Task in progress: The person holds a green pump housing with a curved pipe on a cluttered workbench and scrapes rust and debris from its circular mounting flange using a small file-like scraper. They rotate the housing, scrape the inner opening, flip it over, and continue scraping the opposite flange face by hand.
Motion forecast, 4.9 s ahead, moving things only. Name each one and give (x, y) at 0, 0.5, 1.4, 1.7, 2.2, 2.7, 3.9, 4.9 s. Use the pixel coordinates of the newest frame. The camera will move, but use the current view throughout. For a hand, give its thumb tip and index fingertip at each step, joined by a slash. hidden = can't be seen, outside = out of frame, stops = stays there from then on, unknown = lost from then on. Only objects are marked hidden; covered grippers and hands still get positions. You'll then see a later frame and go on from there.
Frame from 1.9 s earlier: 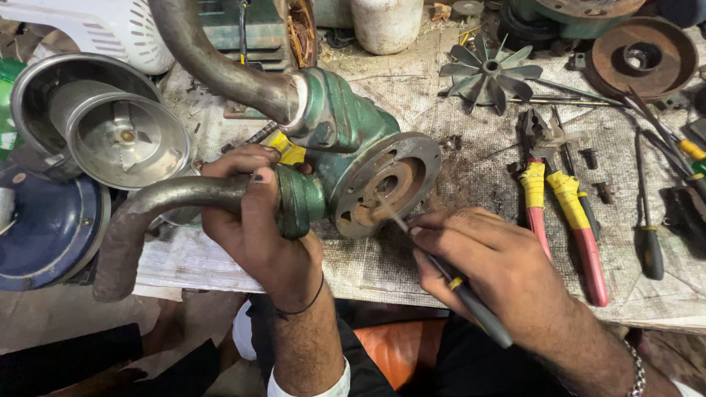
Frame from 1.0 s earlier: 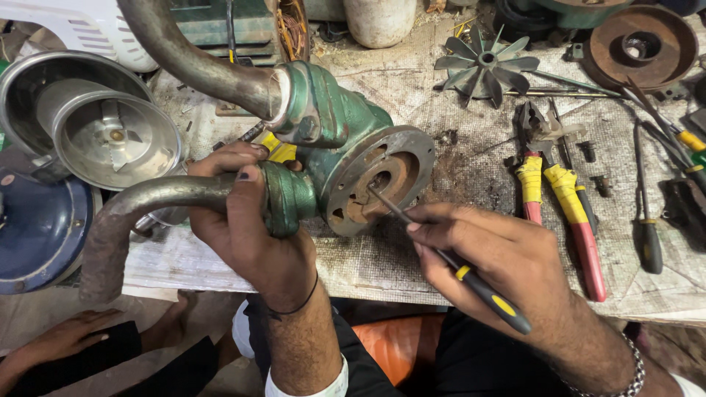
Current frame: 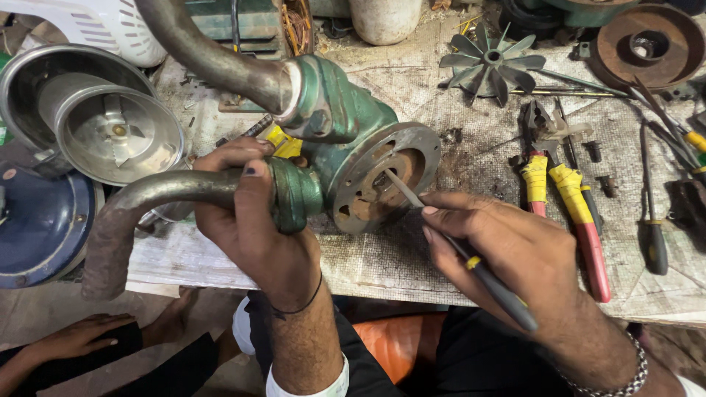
green pump housing with curved pipes: (333, 158) (339, 138) (342, 125) (350, 124) (355, 138) (364, 152) (355, 157) (367, 166)
small file with black and yellow handle: (466, 255) (462, 240) (485, 254) (488, 245) (511, 261) (524, 272) (489, 293) (469, 324)
left hand: (253, 170)/(255, 162) (318, 151)/(248, 124) (317, 109)/(243, 70) (337, 115)/(254, 66) (333, 136)/(239, 78) (352, 161)/(260, 118) (310, 162)/(238, 117) (339, 180)/(263, 127)
right hand: (431, 237)/(437, 216) (433, 225)/(442, 209) (448, 237)/(449, 212) (453, 233)/(453, 207) (464, 240)/(464, 226) (481, 250)/(481, 248) (461, 289)/(446, 266) (444, 303)/(438, 266)

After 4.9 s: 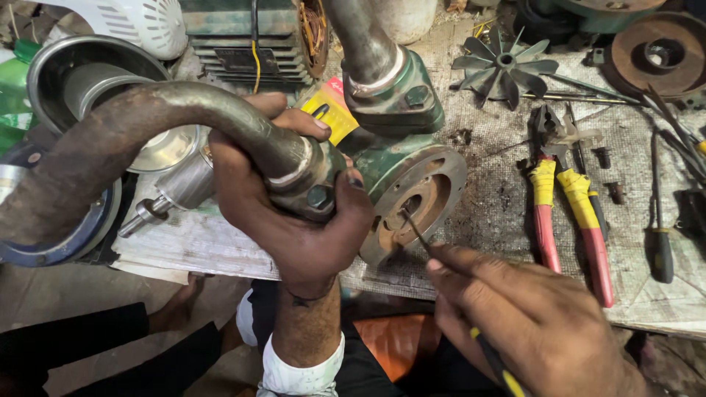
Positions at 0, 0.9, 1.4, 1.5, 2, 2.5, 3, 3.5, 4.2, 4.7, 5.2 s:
green pump housing with curved pipes: (375, 162) (370, 157) (377, 163) (378, 164) (381, 173) (386, 173) (383, 165) (388, 174) (385, 186) (395, 190) (400, 189)
small file with black and yellow handle: (469, 322) (471, 316) (490, 310) (491, 317) (495, 314) (475, 325) (551, 279) (561, 236) (548, 250) (532, 247) (535, 250)
left hand: (347, 175)/(276, 120) (347, 162)/(272, 110) (348, 169)/(278, 108) (352, 170)/(279, 110) (351, 175)/(288, 116) (356, 175)/(289, 115) (352, 170)/(286, 102) (370, 172)/(292, 113) (357, 188)/(290, 123) (381, 215)/(333, 134) (386, 217)/(339, 143)
right hand: (445, 301)/(441, 264) (444, 290)/(441, 266) (457, 295)/(455, 265) (457, 301)/(452, 271) (454, 298)/(446, 268) (449, 303)/(444, 268) (487, 256)/(494, 236) (497, 238)/(488, 222) (491, 246)/(488, 244) (478, 244)/(476, 236) (483, 244)/(479, 232)

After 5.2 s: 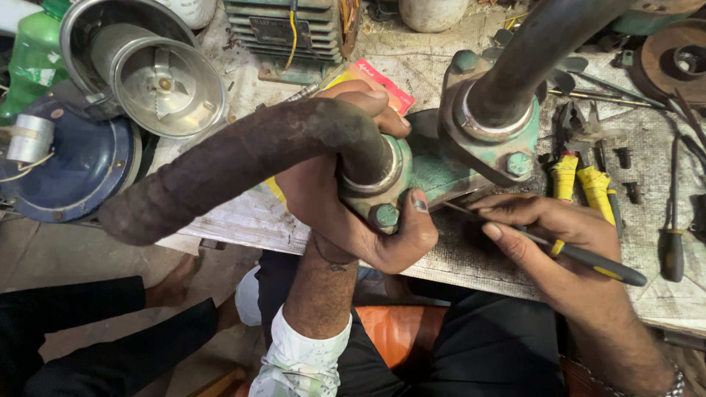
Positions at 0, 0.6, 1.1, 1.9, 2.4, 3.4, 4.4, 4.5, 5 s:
small file with black and yellow handle: (547, 244) (526, 278) (511, 288) (509, 294) (519, 297) (530, 284) (534, 287) (536, 282) (529, 273)
left hand: (413, 195)/(378, 115) (418, 199)/(380, 118) (422, 195)/(391, 113) (428, 197)/(393, 120) (429, 202)/(403, 131) (427, 200)/(400, 127) (428, 197)/(400, 126) (429, 197)/(399, 121) (427, 191)/(394, 108)
right hand: (495, 235)/(493, 223) (475, 249)/(480, 231) (470, 254)/(468, 236) (475, 250)/(475, 236) (477, 253)/(478, 239) (481, 245)/(477, 231) (480, 251)/(479, 241) (488, 244)/(486, 230) (483, 241)/(483, 225)

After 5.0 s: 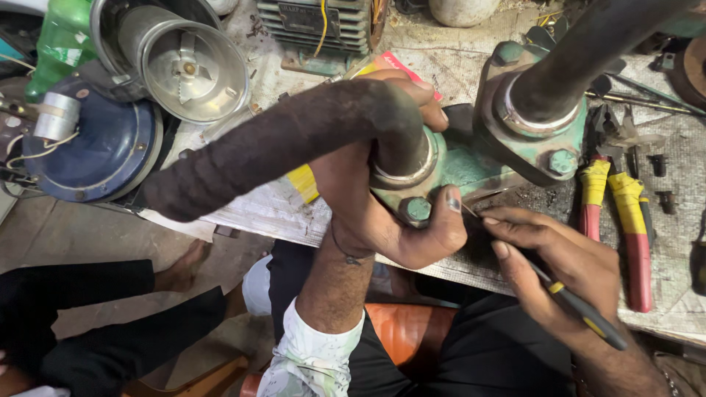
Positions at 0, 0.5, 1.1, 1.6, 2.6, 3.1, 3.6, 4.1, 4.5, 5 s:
green pump housing with curved pipes: (466, 163) (465, 161) (456, 161) (456, 155) (454, 153) (450, 158) (438, 162) (434, 162) (442, 161) (443, 162)
small file with black and yellow handle: (547, 280) (547, 284) (541, 278) (529, 273) (509, 282) (514, 274) (506, 288) (515, 287) (511, 288) (490, 296)
left hand: (450, 189)/(423, 101) (448, 188)/(422, 100) (434, 186)/(412, 105) (438, 179)/(410, 95) (434, 172)/(404, 92) (429, 178)/(402, 102) (412, 178)/(379, 95) (412, 178)/(380, 89) (420, 179)/(385, 99) (419, 182)/(388, 94)
right hand: (501, 244)/(501, 228) (495, 250)/(496, 237) (496, 244)/(494, 227) (485, 249)/(483, 230) (471, 257)/(467, 231) (472, 263)/(465, 232) (462, 259)/(458, 232) (461, 254)/(466, 233) (461, 260)/(461, 235) (452, 267)/(449, 237)

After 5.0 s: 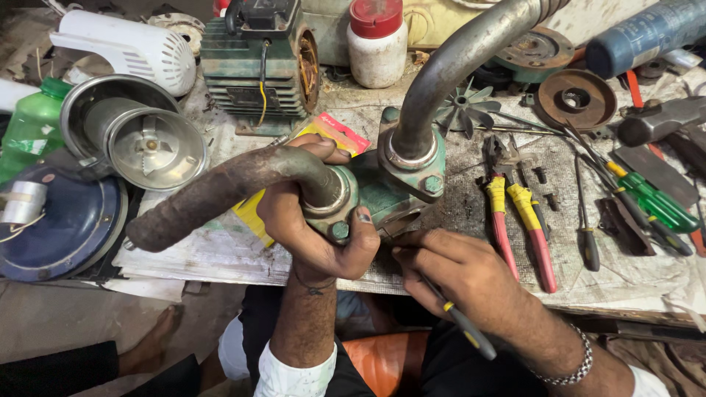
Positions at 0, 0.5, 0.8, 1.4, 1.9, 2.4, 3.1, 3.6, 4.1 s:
green pump housing with curved pipes: (375, 192) (377, 192) (377, 192) (378, 191) (381, 190) (382, 191) (377, 191) (377, 188) (357, 179)
small file with black and yellow handle: (442, 300) (442, 297) (437, 299) (429, 309) (420, 312) (416, 315) (428, 303) (426, 301) (455, 272)
left hand: (360, 210)/(324, 146) (363, 209)/(326, 146) (363, 209)/(327, 148) (366, 208)/(329, 149) (366, 207)/(329, 148) (364, 208)/(329, 147) (360, 209)/(321, 143) (358, 201)/(321, 145) (324, 194)/(292, 142)
right hand: (408, 281)/(400, 255) (413, 272)/(410, 245) (406, 276)/(404, 251) (407, 279)/(403, 256) (403, 275)/(401, 255) (406, 277)/(407, 258) (405, 273)/(404, 248) (400, 290)/(403, 258) (427, 269)/(413, 251)

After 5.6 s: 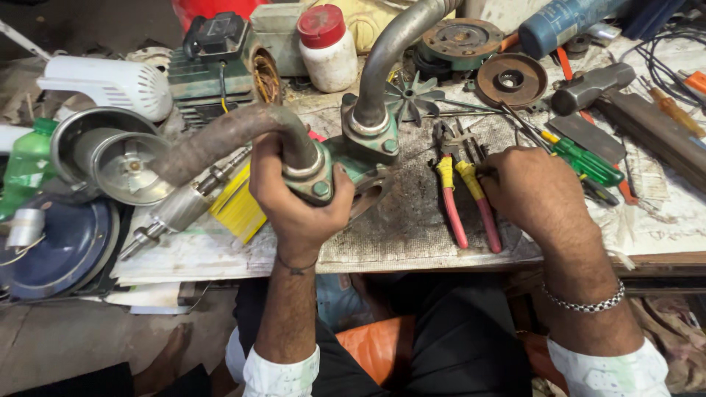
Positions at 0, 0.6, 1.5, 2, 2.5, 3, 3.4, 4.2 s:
green pump housing with curved pipes: (344, 165) (366, 154) (394, 155) (407, 157) (426, 159) (393, 138) (399, 138) (408, 135)
thin screwdriver with black handle: (524, 185) (524, 185) (498, 239) (448, 238) (464, 232) (410, 202) (415, 197) (424, 195)
dark brown sandpaper piece: hidden (535, 185) (560, 186) stops
left hand: (339, 164)/(292, 126) (361, 121)/(342, 88) (403, 122)/(383, 78) (421, 130)/(389, 72) (458, 130)/(429, 69) (428, 131)/(408, 57) (434, 124)/(406, 55) (447, 124)/(418, 49)
right hand: (484, 185)/(484, 175) (520, 197)/(541, 189) (511, 260)/(484, 206) (471, 273)/(454, 239) (484, 262)/(481, 245) (429, 237)/(408, 200) (447, 229)/(415, 198) (452, 226)/(429, 189)

